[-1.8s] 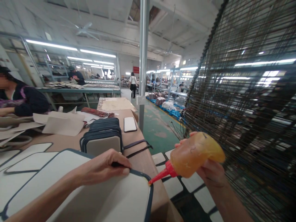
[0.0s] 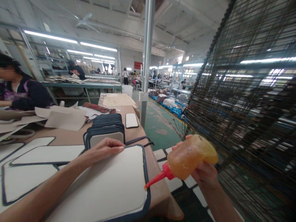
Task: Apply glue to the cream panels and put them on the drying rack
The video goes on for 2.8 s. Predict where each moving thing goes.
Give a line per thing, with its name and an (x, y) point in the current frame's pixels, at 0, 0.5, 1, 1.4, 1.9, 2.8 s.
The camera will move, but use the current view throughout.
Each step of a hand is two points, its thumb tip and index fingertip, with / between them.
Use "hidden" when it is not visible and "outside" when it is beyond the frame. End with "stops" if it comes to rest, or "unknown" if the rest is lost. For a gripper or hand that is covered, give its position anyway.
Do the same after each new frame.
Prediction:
amber glue bottle with red nozzle: (189, 158) (189, 158) (190, 158) (186, 148) (177, 149) (176, 156)
cream panel with dark edging: (102, 190) (103, 186) (112, 172) (118, 169) (116, 171) (113, 175)
left hand: (126, 149)/(127, 154) (123, 145)/(123, 150) (119, 140)/(118, 143) (119, 143)/(117, 148) (116, 144)/(113, 150) (122, 134)/(117, 137)
right hand: (197, 159)/(186, 139) (198, 158)/(188, 137) (198, 160)/(204, 145) (190, 150)/(197, 138) (182, 150)/(187, 140) (182, 159)/(184, 141)

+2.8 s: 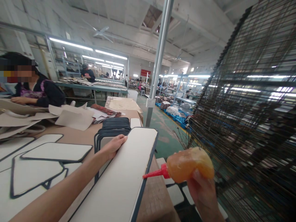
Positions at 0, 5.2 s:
cream panel with dark edging: (121, 179) (170, 163)
left hand: (132, 138)/(126, 140) (171, 150)/(174, 147)

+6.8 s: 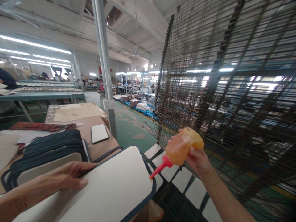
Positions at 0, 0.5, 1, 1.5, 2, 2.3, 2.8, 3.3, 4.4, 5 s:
amber glue bottle with red nozzle: (182, 147) (181, 146) (183, 151) (184, 159) (180, 162) (177, 164) (172, 170) (170, 172) (173, 175) (183, 147)
cream panel with dark edging: (102, 192) (103, 191) (105, 185) (110, 182) (108, 185) (106, 187) (104, 190) (101, 191) (111, 174) (117, 167)
left hand: (87, 184)/(100, 171) (84, 183)/(99, 171) (84, 183)/(101, 169) (90, 182)/(104, 167) (94, 183)/(110, 170) (96, 180)/(111, 167) (99, 173)/(112, 164) (105, 163)/(115, 158) (114, 148)/(118, 145) (111, 156)/(120, 149)
right hand: (191, 147)/(180, 129) (190, 147)/(180, 129) (190, 151)/(188, 134) (188, 159)/(194, 144) (185, 162)/(189, 149) (180, 165)/(185, 151) (175, 171)/(182, 152) (172, 175)/(179, 158) (177, 176)/(174, 164) (187, 146)/(192, 137)

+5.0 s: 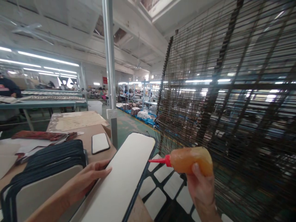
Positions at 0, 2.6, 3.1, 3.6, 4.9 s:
amber glue bottle with red nozzle: (189, 161) (186, 159) (180, 159) (171, 168) (174, 171)
cream panel with dark edging: (121, 182) hidden hidden hidden (134, 191)
right hand: (193, 160)/(197, 150) (193, 157)/(189, 148) (186, 157)/(186, 150) (178, 165)/(176, 159) (178, 173)/(181, 157)

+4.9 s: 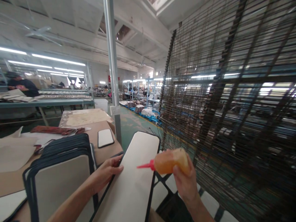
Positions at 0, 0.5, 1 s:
amber glue bottle with red nozzle: (170, 162) (171, 179) (168, 175)
left hand: (129, 169)/(135, 157) (134, 171)/(138, 157) (122, 168)/(131, 155)
right hand: (173, 164)/(178, 150) (174, 183)/(176, 162) (172, 180)/(178, 162)

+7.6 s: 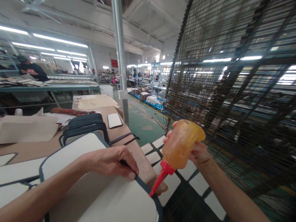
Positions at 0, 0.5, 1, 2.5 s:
cream panel with dark edging: (99, 188) (94, 188) (87, 191) (99, 184)
left hand: (139, 179)/(135, 188) (135, 177)/(131, 188) (125, 170)/(121, 179) (121, 148)/(118, 156)
right hand: (190, 143)/(176, 124) (190, 142)/(177, 125) (191, 144)/(182, 124) (191, 150)/(184, 131)

